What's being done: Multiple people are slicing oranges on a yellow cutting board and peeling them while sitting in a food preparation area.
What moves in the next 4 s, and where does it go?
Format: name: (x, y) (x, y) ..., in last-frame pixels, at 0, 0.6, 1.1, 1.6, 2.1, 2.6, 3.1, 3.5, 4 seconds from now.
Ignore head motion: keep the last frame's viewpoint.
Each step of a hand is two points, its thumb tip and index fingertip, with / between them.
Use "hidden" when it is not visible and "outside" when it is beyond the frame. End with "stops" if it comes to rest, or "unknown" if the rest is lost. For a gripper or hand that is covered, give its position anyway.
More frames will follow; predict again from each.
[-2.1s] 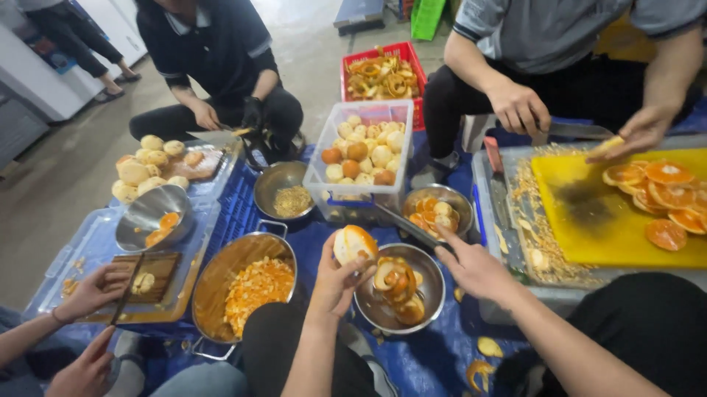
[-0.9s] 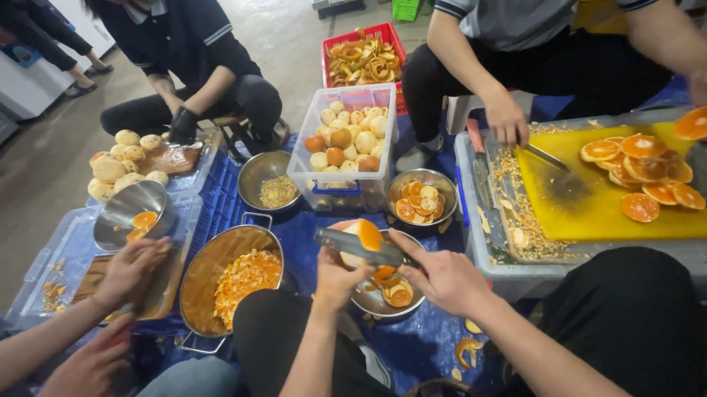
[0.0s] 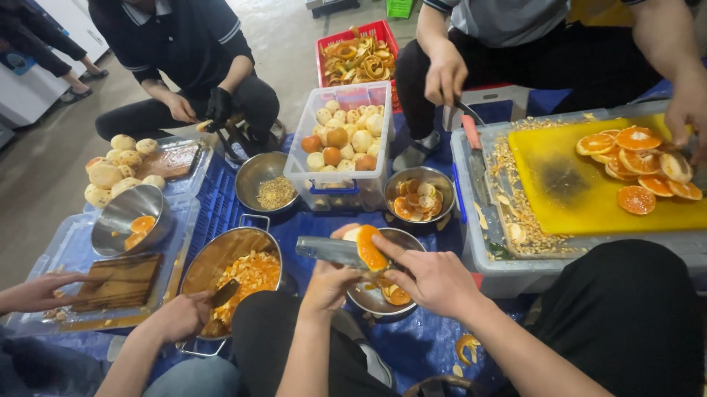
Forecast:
partly peeled orange: (358, 246) (355, 255) (362, 257) (356, 255) (343, 255) (317, 241) (340, 236) (336, 237) (342, 248)
long knife with red handle: (353, 255) (370, 243) (365, 237) (360, 251) (364, 237) (401, 243) (361, 259) (361, 257) (358, 245)
left hand: (370, 268)/(355, 224) (377, 275)/(351, 227) (374, 266)/(363, 235) (374, 278)/(356, 236) (362, 272)/(340, 233) (320, 247)/(299, 229) (334, 245)/(324, 226) (336, 245)/(325, 231) (334, 247)/(333, 230)
right hand: (391, 272)/(376, 239) (405, 265)/(390, 229) (395, 254)/(374, 232) (393, 269)/(380, 235) (383, 243)/(368, 227) (410, 252)/(414, 231) (385, 285)/(382, 247) (383, 282)/(380, 244) (380, 269)/(377, 230)

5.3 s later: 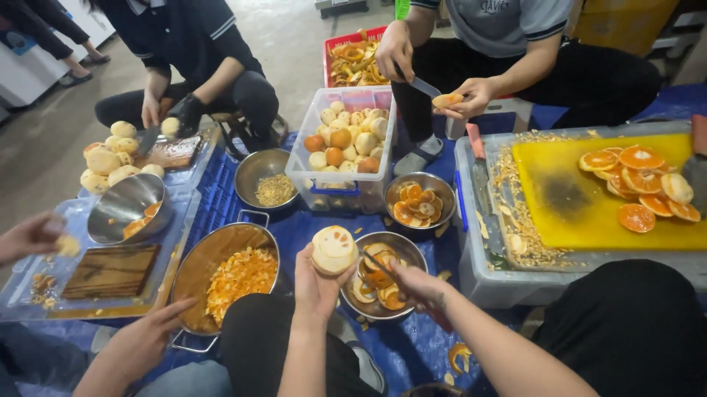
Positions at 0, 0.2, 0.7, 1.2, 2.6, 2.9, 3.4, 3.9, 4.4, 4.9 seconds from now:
partly peeled orange: (334, 249) (338, 246) (366, 261) (364, 258) (385, 295) (352, 240) (366, 245) (368, 244) (377, 256) (374, 239)
long knife with red handle: (392, 277) (395, 262) (372, 256) (370, 220) (380, 233) (403, 245) (383, 244) (382, 248) (403, 232) (381, 243)
left hand: (312, 240)/(332, 236) (334, 253)/(329, 234) (361, 266)/(366, 244) (361, 262)/(360, 241) (378, 288)/(389, 259) (340, 246)/(340, 224) (381, 262)/(353, 228) (381, 265)/(364, 229) (384, 280)/(375, 226) (381, 254)/(374, 224)
right hand: (391, 256)/(389, 278) (406, 265)/(397, 253) (399, 280)/(395, 239) (390, 234)/(372, 217) (383, 233)/(377, 241) (386, 238)/(401, 246) (402, 267)/(398, 231) (408, 271)/(407, 228) (425, 256)/(407, 222) (407, 274)/(408, 229)

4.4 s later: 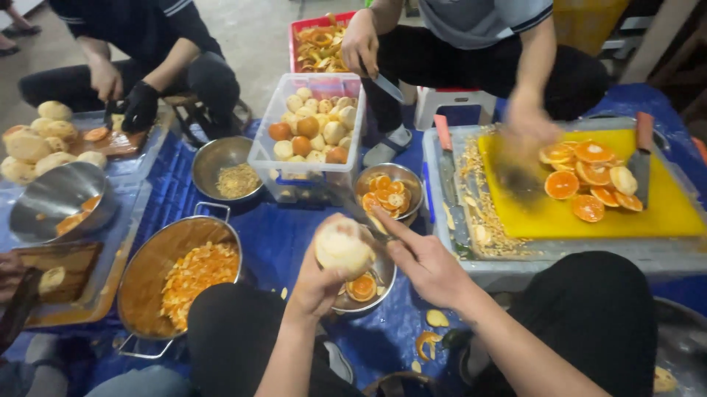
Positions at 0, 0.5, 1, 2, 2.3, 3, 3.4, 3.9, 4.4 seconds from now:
partly peeled orange: (344, 249) (341, 231) (355, 230) (414, 172) (449, 174) (464, 186) (465, 179) (476, 186) (460, 182)
long knife with red handle: (370, 224) (348, 235) (360, 228) (486, 219) (495, 216) (477, 182) (477, 174) (504, 182) (481, 178)
left hand: (350, 274)/(341, 217) (347, 246)/(340, 216) (364, 246)/(355, 212) (385, 163)/(413, 161) (422, 162)/(459, 168) (469, 199)/(443, 175) (472, 199)/(442, 170) (469, 200)/(460, 165) (466, 191)/(449, 160)
right hand: (393, 248)/(374, 213) (374, 267)/(376, 220) (382, 262)/(390, 216) (493, 220)/(514, 212) (500, 241)/(507, 216) (489, 219)/(501, 188) (495, 213)/(514, 181) (514, 200)/(518, 170) (498, 216)/(506, 185)

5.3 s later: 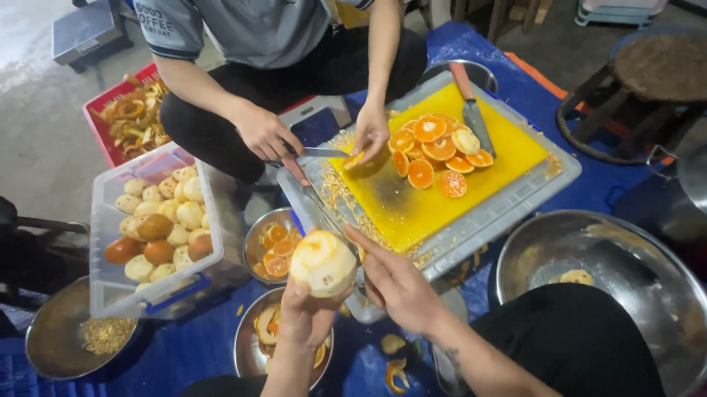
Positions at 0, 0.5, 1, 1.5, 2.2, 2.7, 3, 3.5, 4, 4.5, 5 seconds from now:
partly peeled orange: (323, 264) (321, 269) (317, 254) (314, 253) (312, 265) (315, 290) (328, 306) (342, 326) (363, 349) (332, 289) (326, 236)
long knife with red handle: (348, 239) (369, 247) (324, 265) (329, 268) (326, 270) (346, 293) (344, 312) (343, 331) (330, 333) (389, 276) (429, 244)
left hand: (306, 285)/(315, 232) (304, 286)/(320, 239) (321, 275)/(302, 245) (329, 273)/(293, 251) (296, 283)/(307, 240) (268, 277)/(331, 242) (302, 284)/(362, 289) (334, 285)/(372, 315) (358, 319)/(400, 312) (324, 300)/(335, 263) (346, 250)/(313, 220)
right hand: (363, 260)/(344, 228) (378, 246)/(364, 221) (357, 292)/(348, 241) (355, 295)/(358, 238) (363, 293)/(356, 235) (378, 310)/(361, 248) (379, 321)/(357, 257) (389, 326)/(355, 272) (374, 325)/(342, 291) (396, 275)/(399, 270) (458, 288)/(462, 285)

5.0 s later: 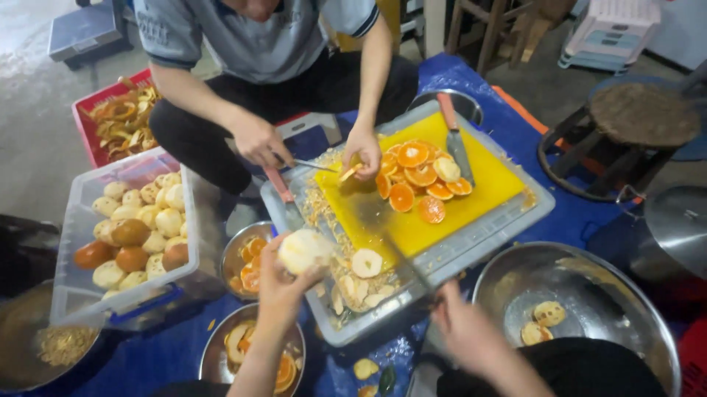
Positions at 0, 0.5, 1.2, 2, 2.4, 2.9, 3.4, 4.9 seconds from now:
partly peeled orange: (306, 254) (333, 230) (384, 233) (372, 236) (372, 234) (372, 231) (365, 234) (366, 236)
long knife with red handle: (409, 268) (391, 308) (422, 266) (402, 261) (395, 251) (383, 239) (388, 248) (381, 242)
left hand: (325, 269)/(295, 237) (348, 237)/(322, 214) (393, 240)/(376, 219) (381, 245)/(369, 231) (377, 242)/(367, 225) (373, 237)/(363, 218) (365, 237)/(356, 216) (366, 237)/(359, 226)
right hand: (435, 314)/(439, 311) (421, 351)/(423, 344) (438, 299)/(431, 265) (428, 324)/(425, 277) (416, 295)/(410, 256) (397, 272)/(394, 242) (416, 295)/(395, 251) (404, 284)/(400, 278)

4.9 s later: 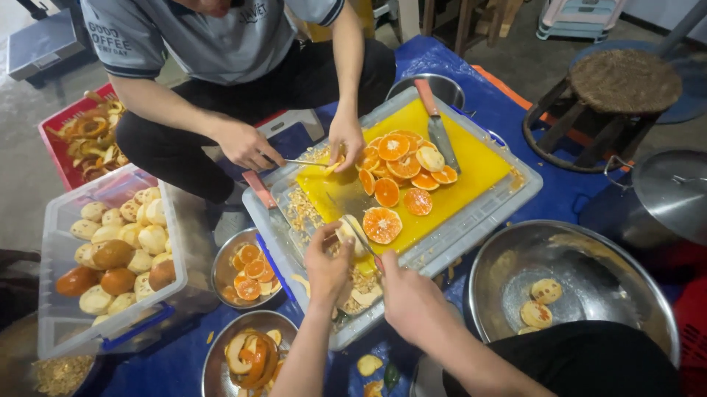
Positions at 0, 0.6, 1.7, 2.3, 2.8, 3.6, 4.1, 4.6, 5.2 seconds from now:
partly peeled orange: (350, 236) (353, 232) (346, 239) (346, 240) (345, 238) (346, 240) (328, 241) (315, 253) (308, 262)
long knife with red handle: (366, 243) (374, 257) (369, 254) (371, 261) (366, 258) (363, 267) (367, 255) (367, 282) (369, 291)
left hand: (351, 238)/(343, 226) (352, 237)/(344, 223) (345, 239)/(338, 222) (344, 239)/(339, 225) (346, 238)/(341, 225) (349, 236)/(339, 223) (328, 251)/(315, 231) (316, 266)/(308, 235) (300, 284)/(307, 243)
right hand: (392, 283)/(388, 278) (408, 314)/(390, 287) (397, 305)/(397, 291) (398, 313)/(399, 301) (393, 314)/(392, 304) (401, 320)/(381, 293) (392, 293)/(395, 290) (413, 320)/(408, 309) (417, 329)/(410, 315)

